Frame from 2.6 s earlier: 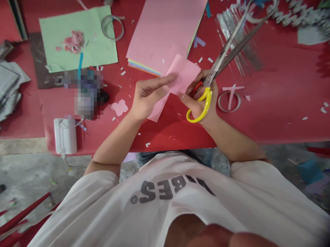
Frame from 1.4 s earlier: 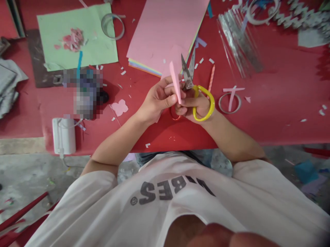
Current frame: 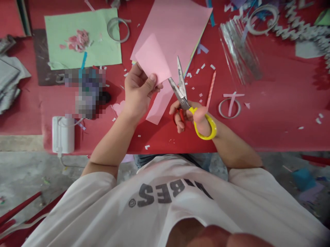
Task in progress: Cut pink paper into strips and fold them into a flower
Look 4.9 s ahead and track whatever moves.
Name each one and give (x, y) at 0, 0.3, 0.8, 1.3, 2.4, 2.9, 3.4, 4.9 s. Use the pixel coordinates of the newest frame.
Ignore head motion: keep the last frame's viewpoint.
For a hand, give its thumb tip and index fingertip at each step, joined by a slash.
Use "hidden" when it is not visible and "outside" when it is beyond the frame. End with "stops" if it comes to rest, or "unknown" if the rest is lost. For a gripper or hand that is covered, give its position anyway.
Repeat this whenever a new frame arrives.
scissors with yellow and red handles: (185, 103) (184, 101) (183, 102) (182, 106) (221, 81) (237, 75) (230, 76) (182, 108)
folded pink paper piece: (154, 60) (161, 66) (161, 67) (163, 71) (174, 76) (163, 70) hidden (155, 60)
small pink paper square: hidden hidden hidden hidden hidden (191, 73) (182, 119) (182, 119)
left hand: (159, 70)/(151, 70) (166, 77)/(160, 75) (164, 78)/(162, 78) (166, 81)/(161, 81) (174, 84)/(167, 80) (168, 81)/(163, 75) unknown
right hand: (200, 107)/(174, 115) (188, 108)/(172, 111) (186, 109)/(174, 113) (192, 122)/(173, 116) (187, 92)/(200, 87) (199, 84)/(214, 77) (196, 85)/(210, 77) (206, 115)/(170, 118)

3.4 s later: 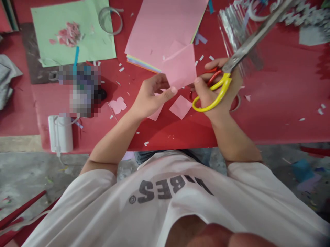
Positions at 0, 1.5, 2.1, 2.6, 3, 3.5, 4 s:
scissors with yellow and red handles: (229, 66) (179, 102) (183, 96) (185, 94) (187, 94) (221, 73) (222, 75)
folded pink paper piece: hidden (149, 52) (167, 67) (169, 69) (168, 70) (169, 74) (179, 89)
right hand: (193, 78)/(208, 68) (204, 108)/(167, 113) (202, 105)/(167, 103) (207, 103)/(170, 102) (188, 82)/(165, 94) (202, 88)/(200, 75) (193, 84)/(200, 78)

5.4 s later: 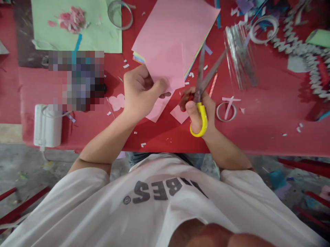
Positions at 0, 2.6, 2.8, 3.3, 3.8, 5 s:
scissors with yellow and red handles: (199, 95) (187, 104) (187, 103) (187, 102) (185, 104) (189, 101)
folded pink paper piece: (167, 70) (169, 76) (169, 76) (167, 76) (167, 78) (174, 84)
left hand: (169, 78)/(163, 83) (168, 77)/(164, 77) (169, 78)/(164, 77) (165, 79)/(162, 76) (165, 75)/(163, 77) (172, 83)/(170, 83)
right hand: (184, 105)/(182, 93) (177, 114)/(178, 112) (177, 114)/(179, 113) (175, 112)/(178, 114) (177, 125)/(175, 112) (180, 115)/(179, 110)

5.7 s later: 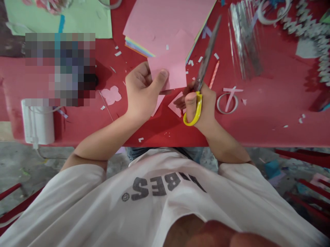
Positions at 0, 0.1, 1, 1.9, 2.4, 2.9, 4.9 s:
scissors with yellow and red handles: (210, 79) (215, 75) (293, 53) (277, 57) (281, 56) (279, 58) (206, 82)
folded pink paper piece: (168, 71) (172, 75) (238, 35) (222, 47) (223, 46) (221, 48) (175, 102)
left hand: (167, 69)/(163, 69) (171, 71)/(167, 73) (69, 77)/(47, 69) (61, 97)/(45, 70) (77, 105)/(37, 66) unknown

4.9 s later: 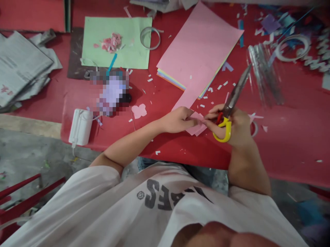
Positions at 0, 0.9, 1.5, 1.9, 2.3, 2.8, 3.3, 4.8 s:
scissors with yellow and red handles: (228, 110) (236, 105) (280, 98) (274, 99) (268, 98) (262, 96) (261, 98) (264, 98)
folded pink paper piece: (196, 123) (197, 112) (228, 95) (217, 99) (211, 97) (211, 100) stops
left hand: (199, 123)/(186, 125) (198, 110)/(196, 115) (126, 120)/(116, 107) (124, 122)/(107, 109) (111, 95)/(103, 81) (107, 84)/(103, 76) (112, 87)/(108, 78) unknown
right hand: (201, 123)/(209, 113) (202, 114)/(217, 107) (238, 102)/(259, 95) (230, 107)/(247, 98) (224, 107)/(241, 98) (221, 106)/(237, 97) (219, 106)/(235, 98) (222, 111)/(237, 99)

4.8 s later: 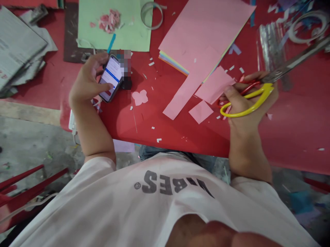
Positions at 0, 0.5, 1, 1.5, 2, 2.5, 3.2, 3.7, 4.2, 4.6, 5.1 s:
scissors with yellow and red handles: (274, 77) (260, 79) (248, 77) (240, 83) (238, 84) (239, 85) (242, 82) (242, 82) (237, 84) stops
folded pink paper piece: (215, 85) (207, 90) (203, 99) (199, 99) (197, 100) (198, 99) (200, 99) (196, 95) (197, 90) (198, 90) (197, 92)
right hand: (227, 95)/(244, 80) (218, 92)/(237, 83) (212, 93)/(229, 84) (204, 95)/(221, 86) (202, 96)/(220, 87) (205, 97)/(221, 89) (209, 96)/(223, 86) (206, 97)/(220, 89) (205, 96)/(218, 89) (203, 96)/(217, 90) (202, 99)/(217, 89)

